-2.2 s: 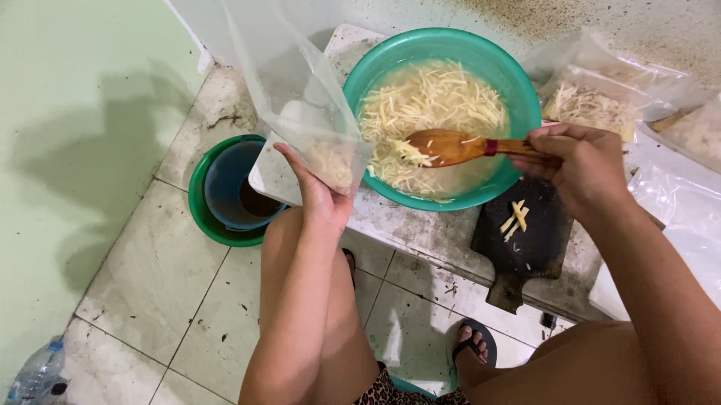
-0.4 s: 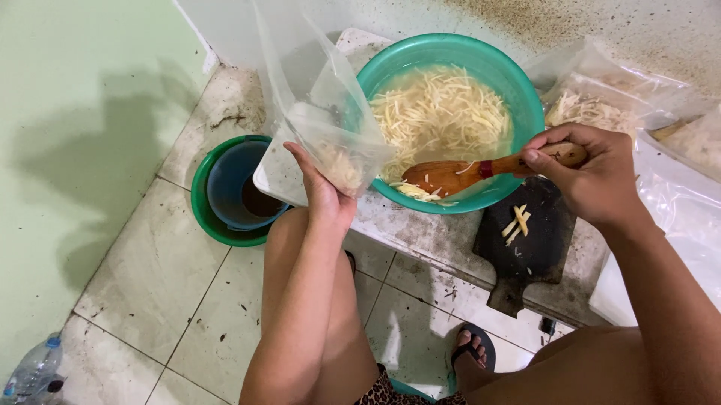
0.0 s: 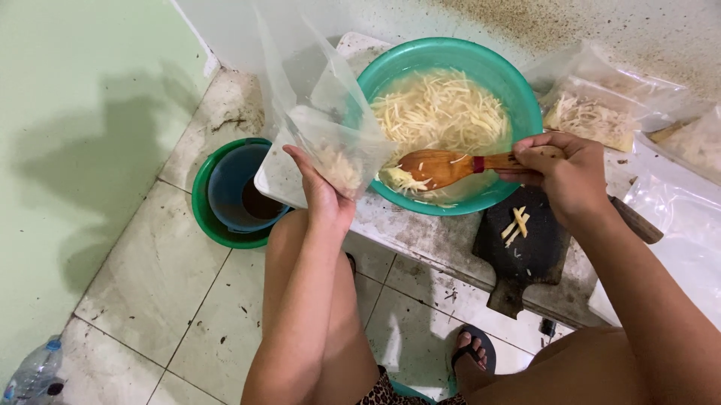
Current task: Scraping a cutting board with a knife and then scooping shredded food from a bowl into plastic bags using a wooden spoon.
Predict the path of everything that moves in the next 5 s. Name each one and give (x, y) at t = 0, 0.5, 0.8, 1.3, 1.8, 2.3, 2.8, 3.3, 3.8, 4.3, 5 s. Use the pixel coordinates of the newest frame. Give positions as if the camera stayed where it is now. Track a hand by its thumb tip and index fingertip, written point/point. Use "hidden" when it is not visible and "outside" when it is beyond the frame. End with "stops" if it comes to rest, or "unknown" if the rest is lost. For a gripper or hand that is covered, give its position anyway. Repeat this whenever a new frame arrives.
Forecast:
wooden spoon: (475, 164) (552, 130) (597, 123) (554, 142) (524, 155) (490, 164) (477, 170) (494, 162) (495, 164) (485, 173) (484, 171)
clear plastic bag: (323, 117) (364, 123) (368, 132) (370, 130) (364, 128) (353, 123) (353, 119) stops
scoop of pale shredded food: (403, 179) (471, 129) (507, 115) (464, 146) (448, 172) (420, 183) (414, 187) (420, 171) (418, 181) (415, 191) (414, 188)
left hand: (284, 153)/(320, 133) (305, 146)/(343, 155) (311, 148)/(337, 162) (308, 152)/(342, 158) (301, 155)/(336, 160) (299, 152)/(337, 146) (303, 149)/(344, 145) (299, 149)/(338, 139) stops
right hand: (524, 150)/(520, 149) (627, 121)/(626, 124) (685, 121)/(690, 118) (626, 131)/(623, 132) (575, 141)/(577, 136) (531, 156)/(531, 149) (517, 162)/(518, 163) (546, 151)/(545, 151) (546, 151)/(543, 147) (531, 160)/(530, 156) (533, 158)/(529, 156)

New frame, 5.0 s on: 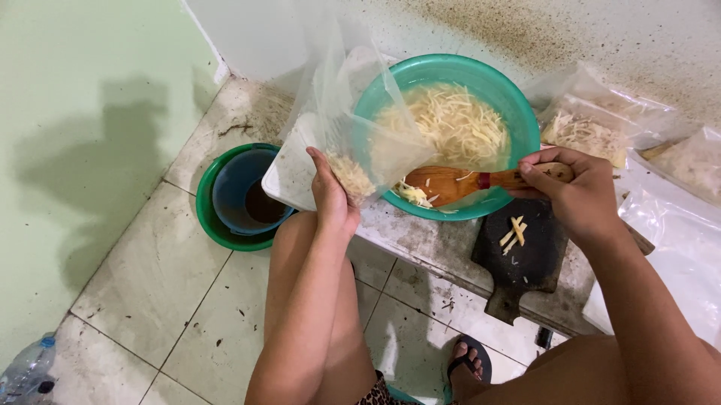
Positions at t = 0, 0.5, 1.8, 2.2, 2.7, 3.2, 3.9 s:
wooden spoon: (482, 180) (543, 152) (582, 168) (603, 163) (666, 137) (701, 138) (560, 222)
clear plastic bag: (355, 124) (379, 130) (404, 139) (420, 175) (439, 197) (443, 198) (487, 243)
scoop of pale shredded food: (415, 195) (467, 165) (501, 160) (519, 155) (562, 116) (565, 127) (426, 259)
left hand: (307, 153)/(345, 147) (312, 153)/(351, 161) (352, 163)/(366, 171) (346, 193)/(371, 187) (369, 207)/(381, 207) (375, 206)/(389, 204) (396, 239)/(414, 226)
right hand: (528, 169)/(525, 168) (608, 138)/(608, 137) (657, 170)/(646, 169) (683, 160)/(664, 160) outside outside (628, 186)/(648, 180)

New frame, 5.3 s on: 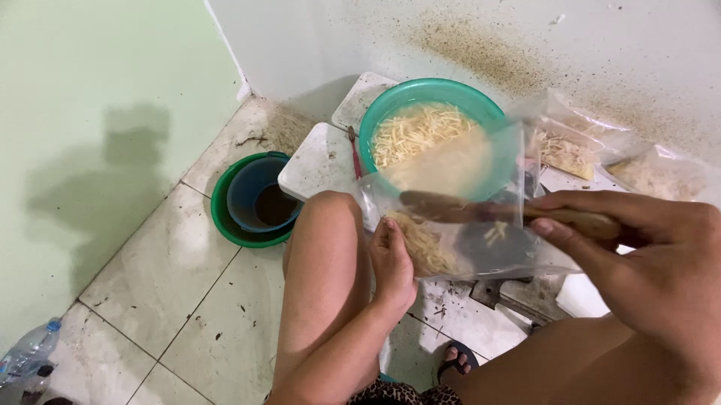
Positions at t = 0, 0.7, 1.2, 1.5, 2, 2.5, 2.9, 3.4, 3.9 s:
wooden spoon: (496, 213) (520, 231) (596, 220) (589, 240) (579, 228) (574, 216) (561, 212) (623, 176) (623, 176)
clear plastic bag: (456, 208) (449, 207) (499, 216) (499, 218) (476, 202) (470, 202) (463, 200) (439, 178) (417, 133)
scoop of pale shredded food: (419, 236) (408, 234) (436, 235) (436, 233) (421, 226) (415, 223) (418, 223) (409, 215) (384, 169)
left hand: (393, 222)/(406, 235) (384, 221)/(396, 229) (457, 283)/(437, 209) (458, 278)/(431, 198) (441, 249)/(415, 198) (422, 231)/(405, 185) (398, 218)/(404, 185) (384, 217)/(383, 184) (409, 197)/(355, 129)
right hand: (547, 223)/(551, 194) (572, 242)/(572, 213) (711, 192)/(684, 190) (711, 191)/(678, 202) (699, 185)/(665, 194) (695, 176)/(668, 189) (668, 167)/(640, 181) outside/(711, 178) outside/(694, 186)

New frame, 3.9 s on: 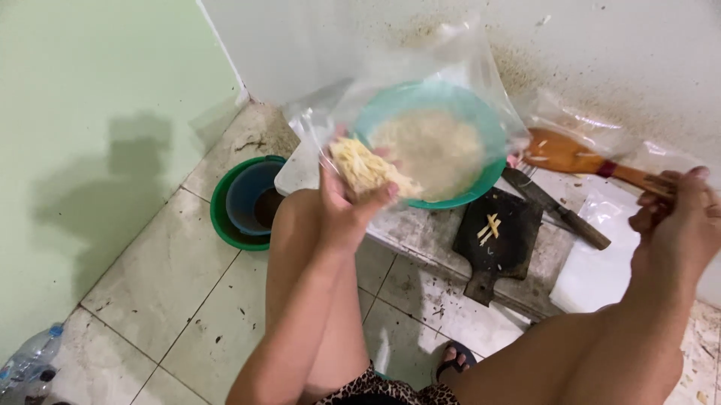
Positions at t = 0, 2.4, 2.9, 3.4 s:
wooden spoon: (603, 168) (488, 172) stops
clear plastic bag: (400, 129) (406, 105) stops
scoop of pale shredded food: (370, 165) (396, 116) (392, 112) (397, 107)
left hand: (393, 192)/(341, 127) (364, 114)/(382, 94) (360, 112)/(378, 92) (366, 106)/(386, 87)

